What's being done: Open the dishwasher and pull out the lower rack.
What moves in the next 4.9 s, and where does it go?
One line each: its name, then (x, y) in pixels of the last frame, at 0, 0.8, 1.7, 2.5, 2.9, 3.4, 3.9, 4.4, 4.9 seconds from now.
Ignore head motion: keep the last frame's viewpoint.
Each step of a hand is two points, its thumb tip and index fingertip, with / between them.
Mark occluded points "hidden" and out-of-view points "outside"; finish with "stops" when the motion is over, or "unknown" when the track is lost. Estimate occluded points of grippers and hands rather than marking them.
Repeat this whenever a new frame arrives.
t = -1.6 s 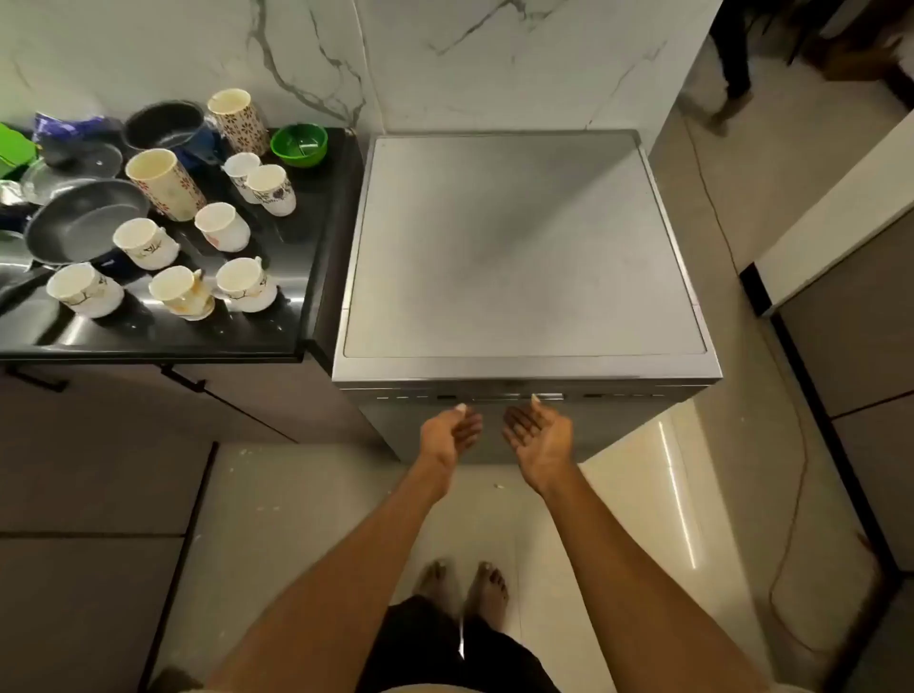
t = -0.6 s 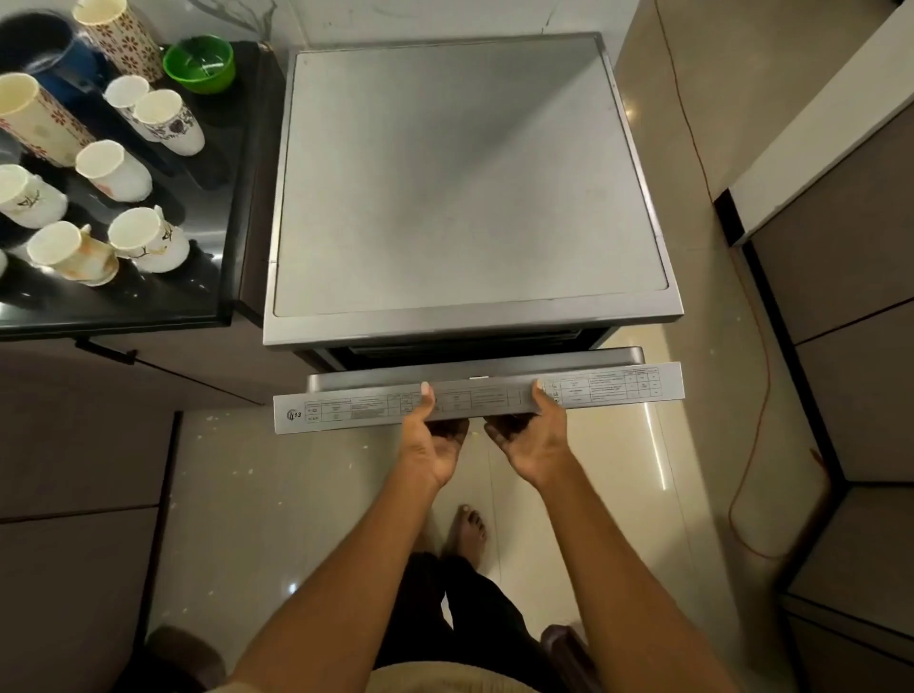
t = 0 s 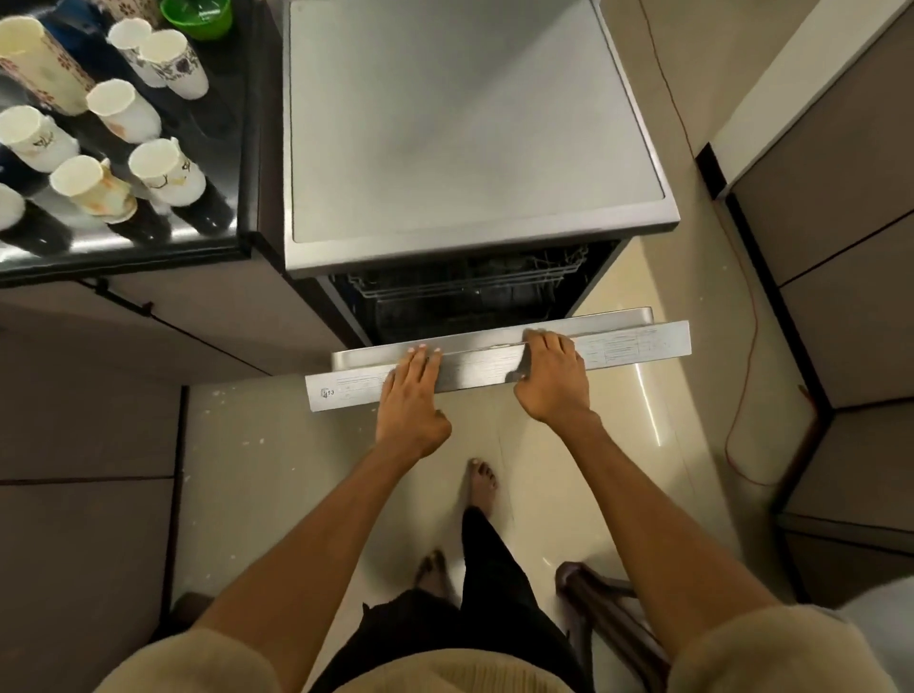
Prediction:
steel dishwasher door: (497, 363) (498, 444) (486, 441) (484, 440) (487, 459) stops
lower wire dishwasher rack: hidden (462, 300) (462, 300) (462, 300) (462, 300) (462, 300) (463, 301) (466, 327) (473, 370)
left hand: (439, 417)/(435, 351) (451, 573)/(448, 530) (465, 603)/(454, 563) (461, 575)/(453, 540) (451, 435)/(437, 408) (462, 349)/(452, 320) (469, 355)/(457, 316) (477, 404)/(467, 370) (482, 486)/(478, 450)
right hand: (517, 379)/(531, 334) (523, 553)/(527, 512) (511, 583)/(514, 546) (503, 564)/(506, 524) (478, 452)/(484, 412) (471, 344)/(474, 305) (479, 351)/(480, 310) (488, 406)/(490, 366) (506, 487)/(504, 447)

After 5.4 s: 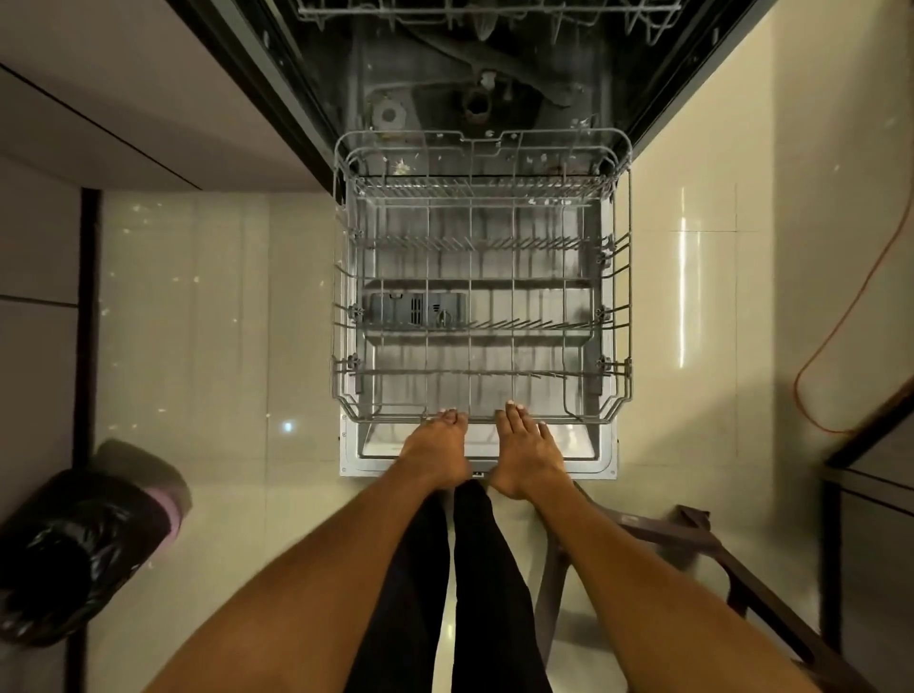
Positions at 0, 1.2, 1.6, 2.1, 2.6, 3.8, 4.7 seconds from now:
lower wire dishwasher rack: (481, 279) (481, 305) stops
upper wire dishwasher rack: (486, 11) (486, 11) outside (488, 39) (491, 112) (488, 213) outside
left hand: (464, 463)/(461, 404) (451, 36)/outside (444, 83)/outside (435, 247)/(401, 124) (436, 379)/(404, 272) (431, 558)/(406, 434) (255, 460)/(162, 307)
right hand: (484, 470)/(502, 403) (530, 41)/outside (534, 79)/outside (539, 250)/(590, 117) (542, 386)/(591, 273) (541, 552)/(591, 433) (306, 470)/(339, 285)

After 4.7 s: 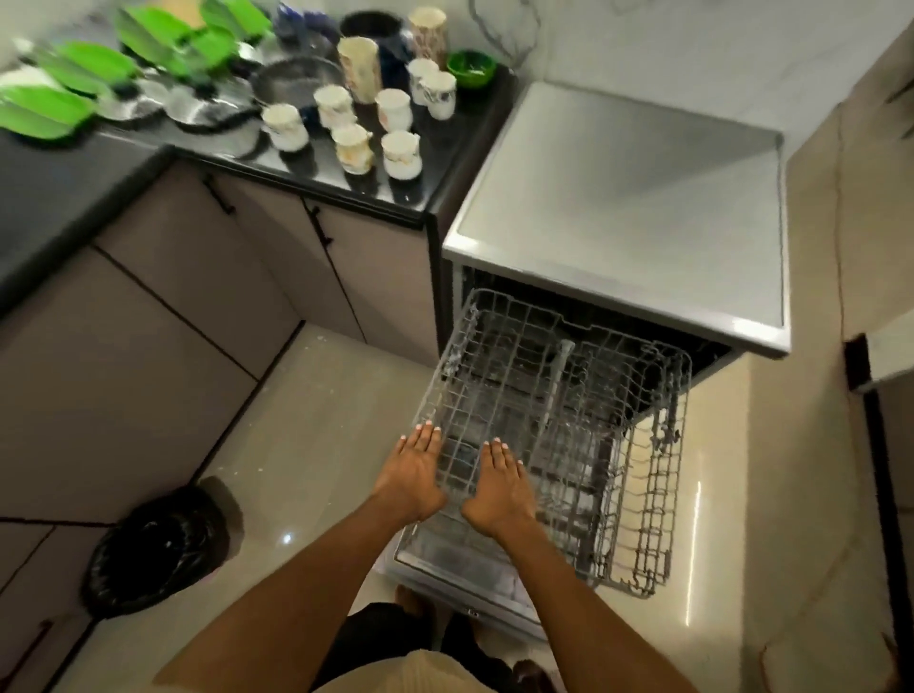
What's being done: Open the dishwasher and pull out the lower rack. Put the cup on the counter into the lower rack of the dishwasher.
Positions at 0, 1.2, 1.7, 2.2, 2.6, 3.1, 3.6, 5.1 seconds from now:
cream mug with red flowers: (360, 67) (360, 67) (360, 67) (360, 67) (360, 67) (360, 67) (360, 67) (343, 17)
left hand: (442, 485)/(433, 421) (158, 279)/(129, 208) (174, 208)/(147, 138) (232, 140)/(223, 82) (253, 130)/(266, 79) (263, 122)/(282, 78) (280, 78)/(301, 53) (322, 27)/outside
right hand: (458, 496)/(491, 435) (164, 281)/(184, 211) (165, 208)/(187, 148) (234, 146)/(256, 95) (260, 140)/(279, 90) (287, 147)/(294, 101) (288, 96)/(299, 73) outside

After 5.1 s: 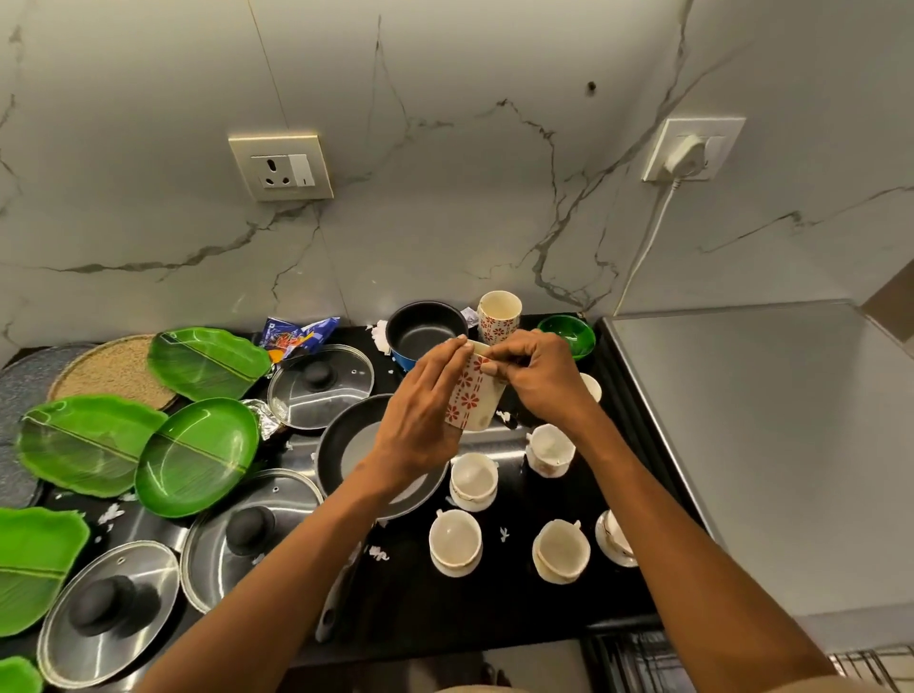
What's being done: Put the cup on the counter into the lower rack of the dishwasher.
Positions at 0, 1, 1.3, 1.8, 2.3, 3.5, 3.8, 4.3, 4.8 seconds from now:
cream mug with red flowers: (474, 386) (616, 619) outside outside outside outside stops
left hand: (466, 419)/(463, 344) (648, 660)/(621, 599) outside outside outside outside outside stops
right hand: (486, 366)/(484, 352) outside/(663, 618) outside outside outside outside outside outside outside

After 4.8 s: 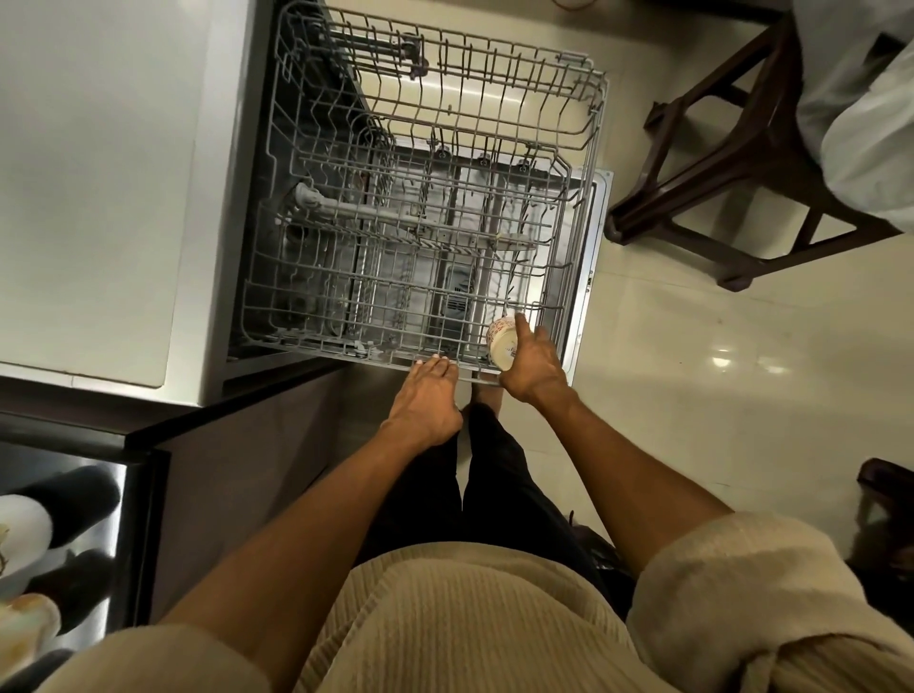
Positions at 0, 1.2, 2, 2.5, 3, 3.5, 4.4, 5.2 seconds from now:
left hand: (455, 403)/(451, 356) (265, 430)/(159, 377) outside outside outside outside outside outside
right hand: (498, 381)/(523, 314) (260, 421)/(200, 335) outside outside outside outside outside outside

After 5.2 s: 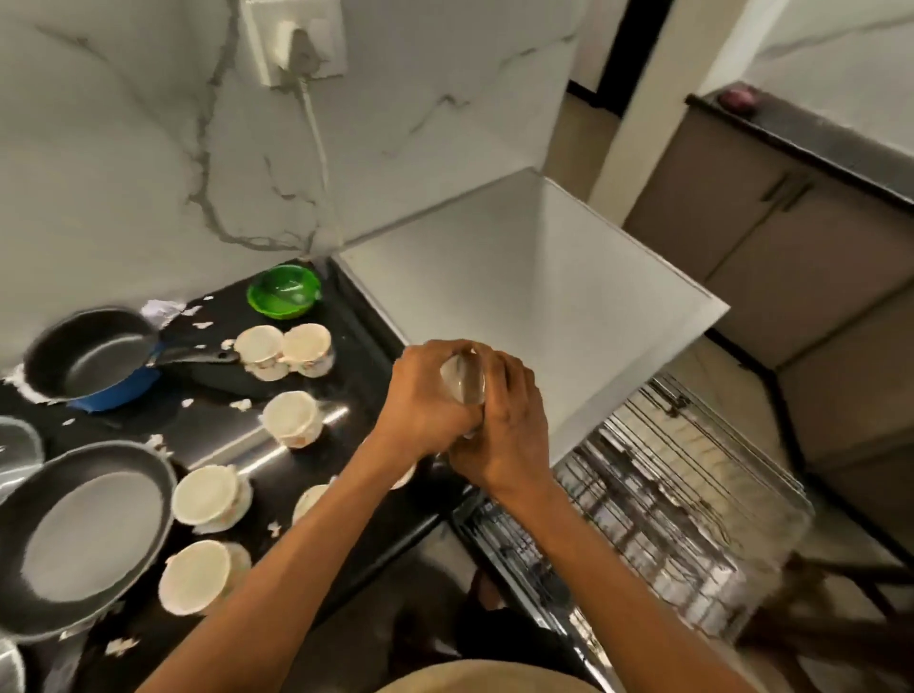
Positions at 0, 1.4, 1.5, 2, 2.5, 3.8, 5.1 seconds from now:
cream mug with red flowers: (463, 380) (622, 577) (620, 581) (615, 584) (616, 584) hidden hidden
left hand: (480, 413)/(485, 360) (605, 639)/(609, 578) (605, 640)/(608, 579) (607, 636)/(610, 577) (609, 637)/(609, 575) (600, 567)/(580, 496) (287, 345)/(268, 293)
right hand: (451, 428)/(479, 352) (622, 606)/(637, 557) (620, 610)/(635, 560) (612, 612)/(623, 559) (622, 612)/(635, 569) (594, 544)/(594, 479) (314, 312)/(288, 272)

